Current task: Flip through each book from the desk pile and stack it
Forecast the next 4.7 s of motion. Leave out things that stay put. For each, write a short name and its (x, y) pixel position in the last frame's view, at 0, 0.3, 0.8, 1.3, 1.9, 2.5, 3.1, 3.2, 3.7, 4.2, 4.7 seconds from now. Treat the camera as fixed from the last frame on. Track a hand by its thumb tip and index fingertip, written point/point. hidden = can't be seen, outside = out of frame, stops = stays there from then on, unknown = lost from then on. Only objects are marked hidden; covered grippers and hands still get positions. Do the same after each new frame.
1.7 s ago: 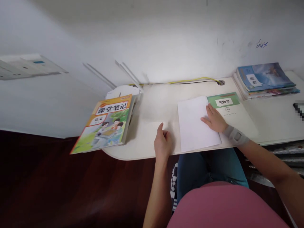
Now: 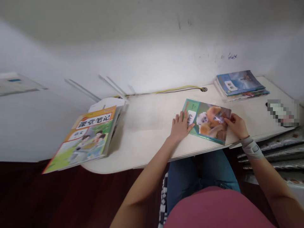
green biology textbook with monkeys: (207, 121) (206, 123) (201, 124) (200, 124) (200, 125) (201, 125) (201, 125) (201, 125) (199, 124) (201, 122) (197, 123)
left hand: (194, 124)/(187, 113) (190, 127)/(183, 115) (209, 131)/(205, 118) (215, 133)/(212, 119) (215, 133)/(212, 119) (215, 133)/(211, 121) (179, 112)/(175, 114) (179, 109)/(177, 112) (174, 108)/(174, 108) (182, 108)/(178, 102) (196, 117)/(192, 108)
right hand: (224, 119)/(226, 120) (225, 112)/(227, 110) (219, 102)/(219, 105) (213, 107)/(211, 108) (215, 109)/(220, 108) (220, 94)/(222, 98) (222, 111)/(223, 112) (221, 107)/(222, 111) (216, 104)/(216, 104) (213, 103)/(212, 100) (195, 117)/(195, 109)

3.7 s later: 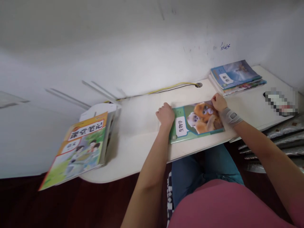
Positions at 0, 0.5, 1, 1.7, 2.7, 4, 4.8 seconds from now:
left hand: (169, 108)/(169, 107) (177, 107)/(172, 101) (193, 115)/(188, 106) (183, 115)/(178, 109) (171, 110)/(166, 100) (169, 112)/(165, 119) (178, 113)/(182, 107)
right hand: (213, 99)/(212, 99) (210, 98)/(208, 95) (191, 115)/(191, 107) (181, 118)/(181, 109) (199, 107)/(198, 102) (205, 99)/(211, 104) (204, 105)/(200, 103)

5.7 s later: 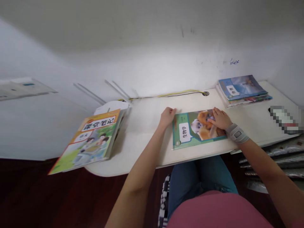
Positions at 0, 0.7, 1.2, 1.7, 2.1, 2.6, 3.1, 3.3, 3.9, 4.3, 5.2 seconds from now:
green biology textbook with monkeys: (199, 128) (197, 126) (190, 118) (241, 84) (240, 84) (243, 84) stops
left hand: (178, 110)/(175, 114) (176, 131)/(172, 128) (169, 132)/(168, 125) (224, 93)/(224, 86) (227, 92)/(227, 85) (236, 98)/(237, 92) (236, 98)/(235, 91) (222, 103)/(224, 98) (152, 124)/(155, 127) (176, 116)/(179, 111) (155, 147)/(155, 140)
right hand: (209, 119)/(213, 109) (208, 119)/(212, 109) (218, 109)/(213, 107) (212, 113)/(211, 112) stops

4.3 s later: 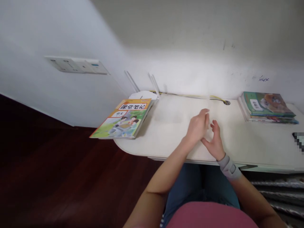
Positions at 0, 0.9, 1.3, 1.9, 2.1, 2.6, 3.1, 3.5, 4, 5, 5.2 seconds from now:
yellow Chinese class notes book: (123, 118) (123, 118) (123, 118) (123, 118) (123, 118) (132, 90) (213, 126) (208, 131) stops
left hand: (206, 115)/(208, 112) (174, 139)/(175, 133) (171, 138)/(171, 132) unknown
right hand: (203, 136)/(216, 120) (230, 154)/(230, 140) (232, 152)/(230, 140) (236, 147)/(235, 138) stops

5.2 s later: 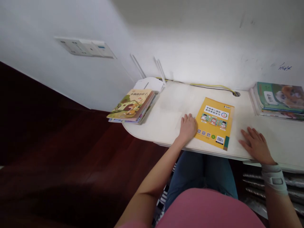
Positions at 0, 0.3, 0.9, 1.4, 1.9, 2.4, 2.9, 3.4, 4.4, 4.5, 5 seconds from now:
yellow Chinese class notes book: (213, 123) (208, 123) (209, 124) (208, 123) (209, 125) (211, 126) (213, 127) (209, 119) (189, 120) (190, 120) (192, 118)
left hand: (195, 122)/(194, 122) (188, 119)/(188, 118) (190, 122)/(190, 122) (183, 123)/(184, 119) (177, 123)/(179, 116) (202, 140)/(200, 129) (192, 131)/(193, 122) (183, 122)/(184, 114) (173, 124)/(171, 119) (177, 127)/(172, 122) (182, 126)/(183, 117)
right hand: (241, 141)/(242, 131) (242, 141)/(242, 131) (212, 136)/(213, 122) (206, 155)/(206, 138) (215, 146)/(217, 134) (230, 130)/(229, 124) (220, 133)/(220, 124) (217, 125)/(217, 116) (203, 127)/(207, 115) (202, 135)/(204, 123) (196, 141)/(196, 134)

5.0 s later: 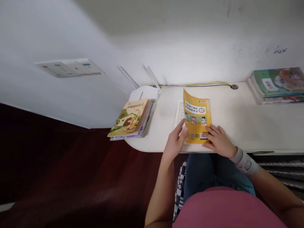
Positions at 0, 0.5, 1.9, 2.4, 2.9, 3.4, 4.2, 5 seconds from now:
yellow Chinese class notes book: (196, 120) (196, 119) (208, 121) stops
left hand: (188, 130)/(186, 120) (207, 140)/(201, 122) (238, 142)/(236, 128) (243, 148)/(238, 132) (236, 116)/(233, 107) (234, 105)/(226, 102) (225, 128)/(220, 115) (225, 132)/(221, 116)
right hand: (204, 141)/(202, 135) (204, 127)/(207, 134) (241, 141)/(243, 126) (240, 141)/(243, 126) (240, 140)/(239, 129) (240, 139)/(238, 129) (240, 139)/(238, 129) (243, 132)/(244, 121)

